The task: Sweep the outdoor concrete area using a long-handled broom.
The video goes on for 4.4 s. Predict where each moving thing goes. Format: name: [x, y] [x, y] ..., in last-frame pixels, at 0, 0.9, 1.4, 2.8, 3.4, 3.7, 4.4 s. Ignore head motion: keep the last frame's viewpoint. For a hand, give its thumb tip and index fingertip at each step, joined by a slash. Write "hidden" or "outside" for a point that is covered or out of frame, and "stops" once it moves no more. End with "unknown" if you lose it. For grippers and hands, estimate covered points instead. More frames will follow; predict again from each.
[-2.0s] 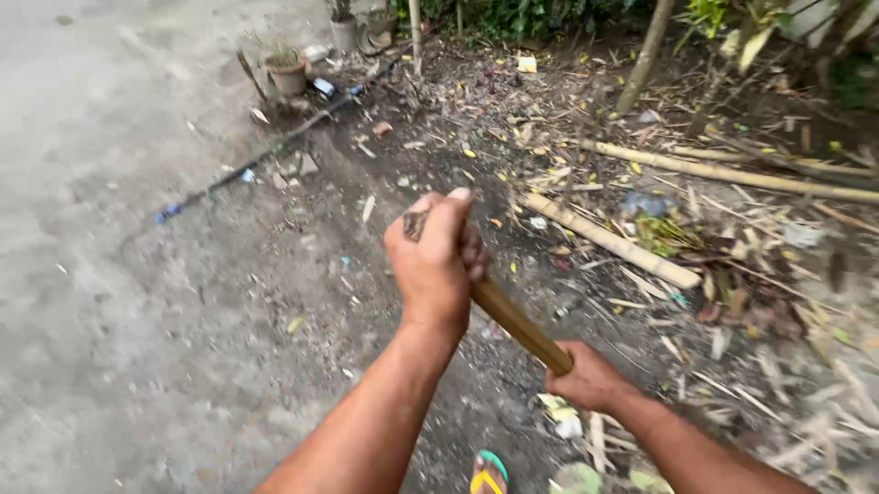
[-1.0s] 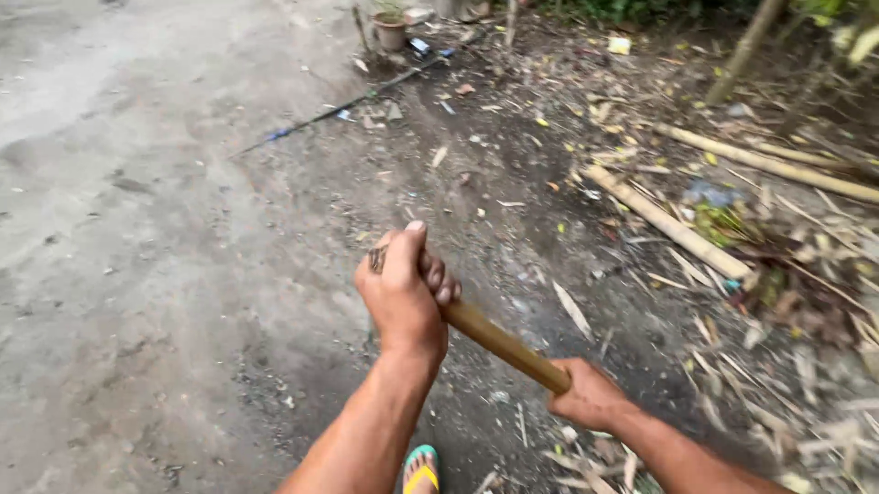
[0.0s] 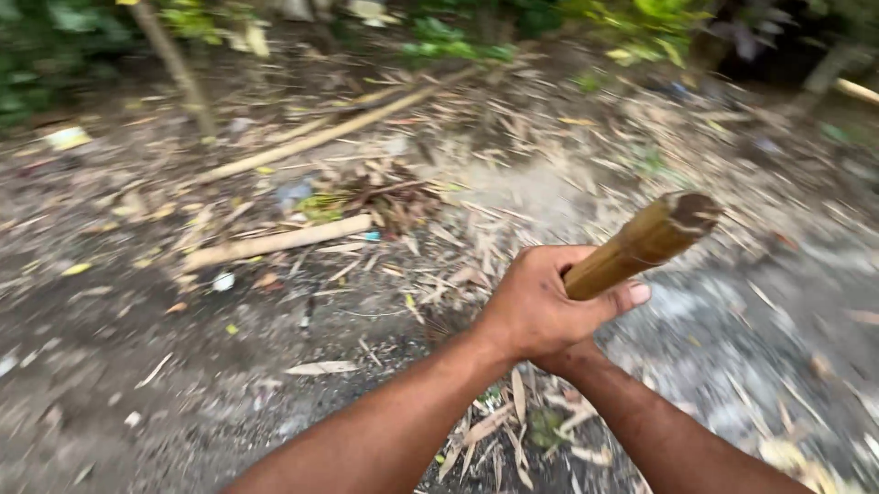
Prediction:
long-handled bamboo broom: [593, 274] [586, 475] outside [238, 419] [268, 410] [286, 413] [391, 414]
left hand: [639, 298]/[620, 300] outside/[594, 484] outside [290, 440]/[296, 454] [314, 459]/[323, 473] [329, 448]/[338, 464] [405, 431]/[423, 445]
right hand: [502, 316]/[501, 284] outside outside outside outside outside outside

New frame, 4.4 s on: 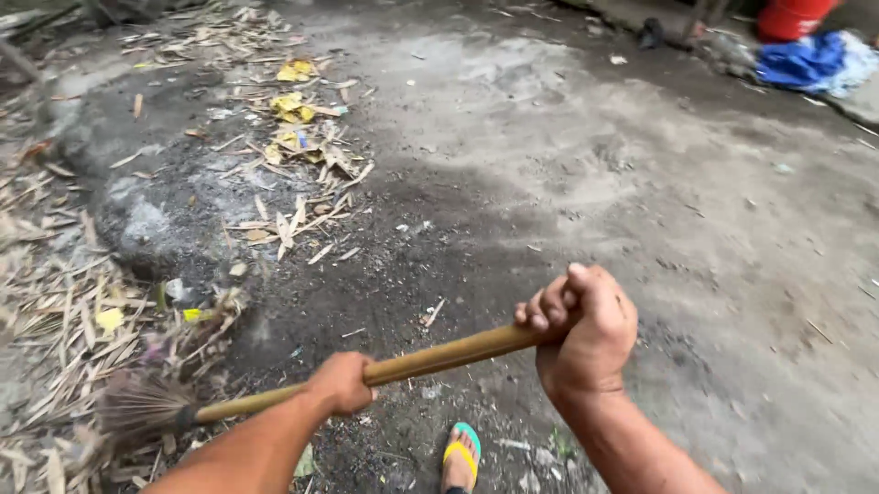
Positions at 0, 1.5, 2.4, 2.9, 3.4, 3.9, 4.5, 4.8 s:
long-handled bamboo broom: [385, 370] [472, 200] [464, 161] [391, 157] [388, 118] [379, 84] [324, 80] [353, 49]
left hand: [380, 393]/[384, 372] [475, 237]/[479, 227] [460, 199]/[471, 196] [386, 187]/[398, 189] [392, 162]/[400, 163] [376, 120]/[385, 122] [325, 117]/[335, 122] [350, 78]/[357, 83]
right hand: [581, 269]/[579, 299] [722, 102]/[692, 145] [651, 69]/[634, 103] [555, 87]/[548, 101] [505, 30]/[494, 51] [508, 8]/[500, 22] outside/[425, 8] outside

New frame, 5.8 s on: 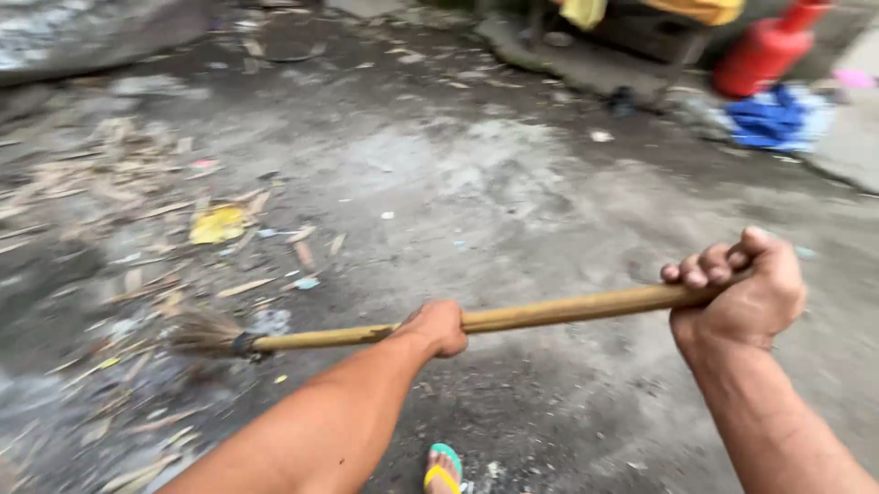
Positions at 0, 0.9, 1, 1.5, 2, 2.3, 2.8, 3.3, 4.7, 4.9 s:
long-handled bamboo broom: [475, 322] [500, 292] [515, 279] [369, 283] [449, 144] [424, 196] [383, 205] [397, 180] [406, 137] [407, 128]
left hand: [451, 337]/[460, 329] [471, 306]/[479, 300] [484, 293]/[497, 285] [358, 314]/[358, 304] [467, 171]/[446, 170] [436, 226]/[429, 224] [399, 230]/[391, 224] [408, 218]/[404, 210] [410, 163]/[411, 164] [422, 163]/[422, 166]
right hand: [755, 233]/[748, 258] [822, 243]/[808, 273] [863, 224]/[836, 267] [554, 188]/[550, 213] outside/[646, 41] [552, 62]/[558, 106] [546, 82]/[546, 112] [506, 67]/[508, 94] outside/[564, 25] outside/[540, 14]

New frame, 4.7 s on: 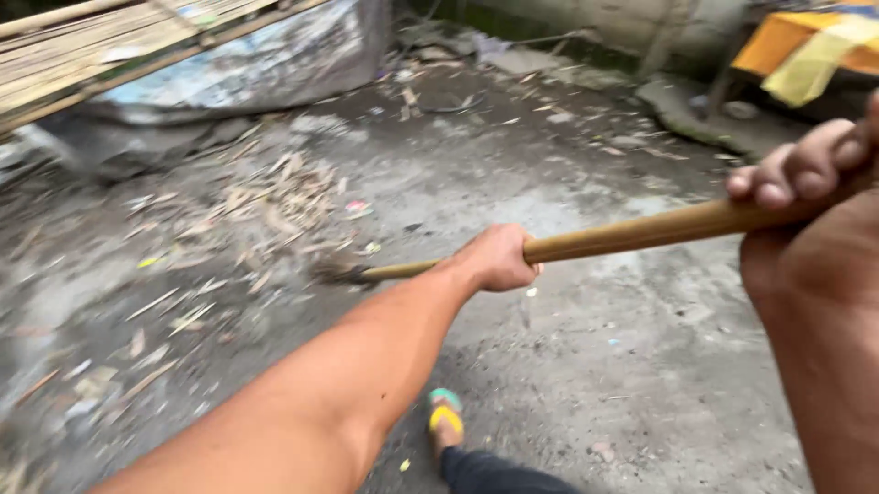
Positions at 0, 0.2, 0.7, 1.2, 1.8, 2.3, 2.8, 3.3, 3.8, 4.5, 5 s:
long-handled bamboo broom: [543, 250] [549, 245] [459, 289] [519, 213] [431, 216] [465, 215] [457, 190] [424, 181] [417, 162] [344, 185] [392, 120]
left hand: [534, 266]/[533, 264] [547, 266]/[545, 266] [447, 313]/[444, 309] [514, 246]/[513, 245] [424, 245]/[426, 242] [466, 254]/[462, 248] [448, 221]/[451, 223] [424, 218]/[432, 214] [416, 196]/[419, 196] [346, 219]/[346, 220] [400, 159]/[404, 156]
right hand: outside/[843, 175] [872, 109]/[837, 178] [680, 176]/[679, 202] [719, 109]/[708, 143] [599, 111]/[596, 141] [614, 91]/[604, 118] [618, 84]/[612, 107] [541, 72]/[541, 93] [548, 48]/[547, 69] [448, 69]/[450, 88] outside/[489, 22]

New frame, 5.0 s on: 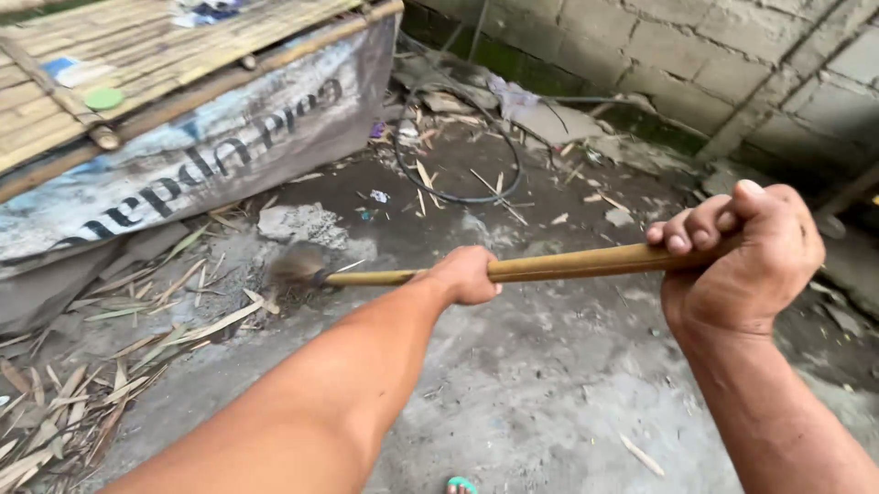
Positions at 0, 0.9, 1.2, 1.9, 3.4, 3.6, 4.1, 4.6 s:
long-handled bamboo broom: [508, 270] [381, 301] [248, 418] [289, 373] [88, 324] [107, 292] outside outside
left hand: [498, 288]/[501, 278] [390, 321]/[393, 312] [257, 437]/[271, 417] [303, 387]/[309, 377] [136, 347]/[147, 334] [177, 309]/[190, 294] [45, 420]/[60, 402] outside
right hand: [752, 187]/[746, 224] [521, 125]/[520, 157] [379, 247]/[388, 273] [395, 216]/[405, 240] [125, 144]/[143, 174] [60, 148]/[94, 190] [30, 204]/[53, 231] outside

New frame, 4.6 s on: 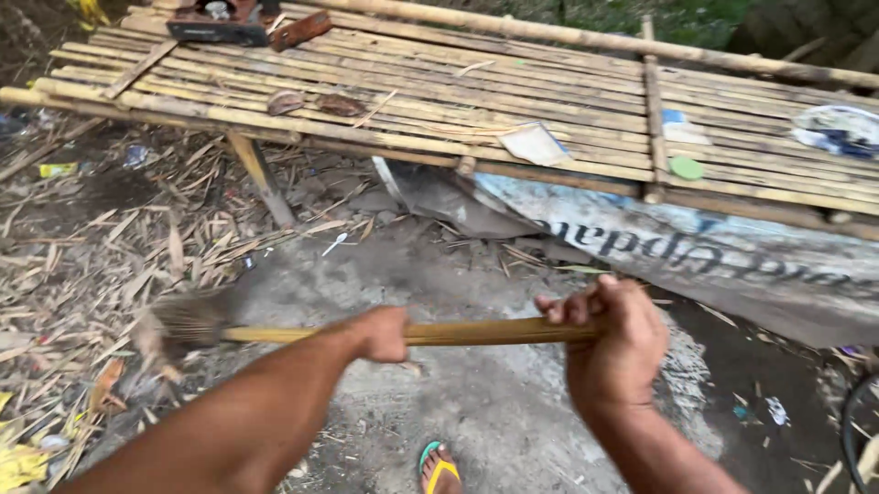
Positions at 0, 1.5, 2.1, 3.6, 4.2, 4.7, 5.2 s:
long-handled bamboo broom: [418, 333] outside outside outside outside outside outside
left hand: [395, 350]/[400, 347] outside outside outside outside outside outside
right hand: [607, 280]/[603, 309] outside unknown

